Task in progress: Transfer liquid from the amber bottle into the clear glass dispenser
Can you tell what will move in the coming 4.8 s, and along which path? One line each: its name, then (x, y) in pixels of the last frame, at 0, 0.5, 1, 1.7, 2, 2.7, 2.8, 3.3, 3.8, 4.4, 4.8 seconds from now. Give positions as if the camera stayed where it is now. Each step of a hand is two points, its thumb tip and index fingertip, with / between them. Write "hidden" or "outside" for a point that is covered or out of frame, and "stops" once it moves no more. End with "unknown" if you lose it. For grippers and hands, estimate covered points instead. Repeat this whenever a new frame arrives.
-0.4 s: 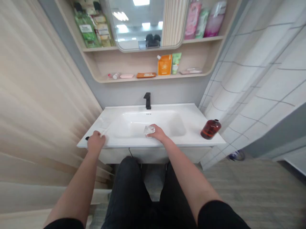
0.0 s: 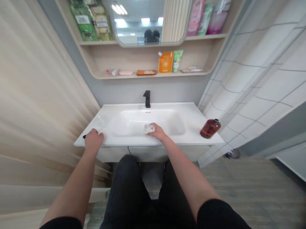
clear glass dispenser bottle: (149, 129) (149, 129) (148, 128) (145, 125) (145, 125) (145, 124) (145, 124) (142, 124) stops
amber bottle: (210, 128) (210, 128) (210, 128) (210, 128) (210, 128) (183, 123) (171, 123) (156, 126) (154, 127) stops
right hand: (146, 135)/(149, 127) (146, 135)/(149, 127) (146, 132)/(149, 125) (169, 126)/(172, 124) (210, 131)/(230, 126) (177, 127)/(185, 119) (168, 127)/(174, 119) (154, 133)/(155, 123) (154, 135)/(153, 124) stops

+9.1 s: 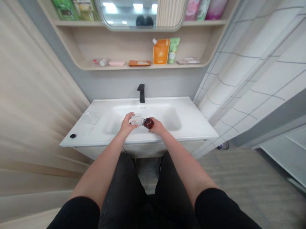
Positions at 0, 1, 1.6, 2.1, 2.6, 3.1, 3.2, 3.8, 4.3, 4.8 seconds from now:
clear glass dispenser bottle: (136, 120) (137, 119) (137, 119) (137, 120) (138, 119) (139, 118) (139, 117) (142, 113) (143, 111) (144, 111)
left hand: (139, 125)/(134, 114) (140, 125)/(134, 111) (140, 124)/(133, 111) (140, 125)/(134, 111) (140, 123)/(136, 110) (141, 122)/(138, 108) (142, 122)/(138, 107) (143, 119)/(142, 104) (144, 118)/(145, 103) (145, 117)/(146, 102)

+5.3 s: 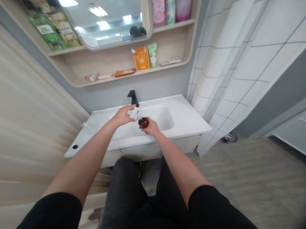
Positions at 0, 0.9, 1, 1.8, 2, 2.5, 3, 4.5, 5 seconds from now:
clear glass dispenser bottle: (135, 114) (137, 112) (137, 111) (139, 109) (140, 109) (140, 109) (137, 110) (127, 126) (127, 126)
amber bottle: (143, 123) (143, 122) (144, 122) (144, 122) (144, 121) (144, 122) (144, 122) (185, 112) (189, 114)
left hand: (136, 121)/(137, 105) (137, 119)/(140, 104) (137, 118)/(141, 104) (138, 117)/(144, 104) (138, 117)/(145, 105) (139, 117)/(145, 104) (137, 118)/(141, 104) (132, 129)/(126, 125) (131, 128)/(125, 126)
right hand: (142, 130)/(143, 119) (140, 130)/(143, 118) (140, 130)/(144, 118) (140, 129)/(144, 118) (140, 129)/(144, 118) (140, 129)/(144, 118) (140, 129)/(144, 118) (179, 114)/(187, 109) unknown

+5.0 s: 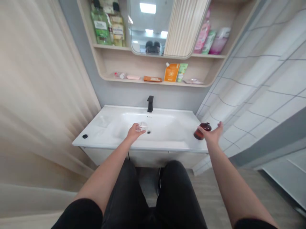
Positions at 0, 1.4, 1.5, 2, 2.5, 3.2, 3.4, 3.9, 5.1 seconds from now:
clear glass dispenser bottle: (142, 127) (146, 130) (146, 130) stops
white dispenser pump: hidden hidden hidden (116, 129) (138, 123) (143, 128) stops
left hand: (146, 131)/(139, 127) (109, 132)/(110, 127) (105, 133)/(104, 129) (117, 131)/(117, 128) (140, 124)/(138, 122) (147, 127)/(146, 127) (146, 127)/(143, 126) (146, 128)/(145, 127) (146, 128)/(143, 130)

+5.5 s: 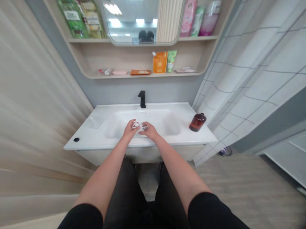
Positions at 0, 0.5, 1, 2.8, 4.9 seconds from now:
clear glass dispenser bottle: (142, 128) (142, 128) (142, 127) (89, 133) (89, 133)
amber bottle: (197, 122) (197, 122) (197, 122) (197, 122) (188, 120)
black bottle cap: (76, 139) (76, 139) (76, 139) hidden (137, 128)
left hand: (138, 128)/(135, 121) (138, 127)/(136, 121) (139, 127)/(136, 122) (77, 137)/(72, 132) (141, 129)/(137, 127)
right hand: (138, 134)/(141, 125) (137, 134)/(141, 125) (138, 133)/(142, 125) (141, 129)/(141, 127) (181, 121)/(189, 117)

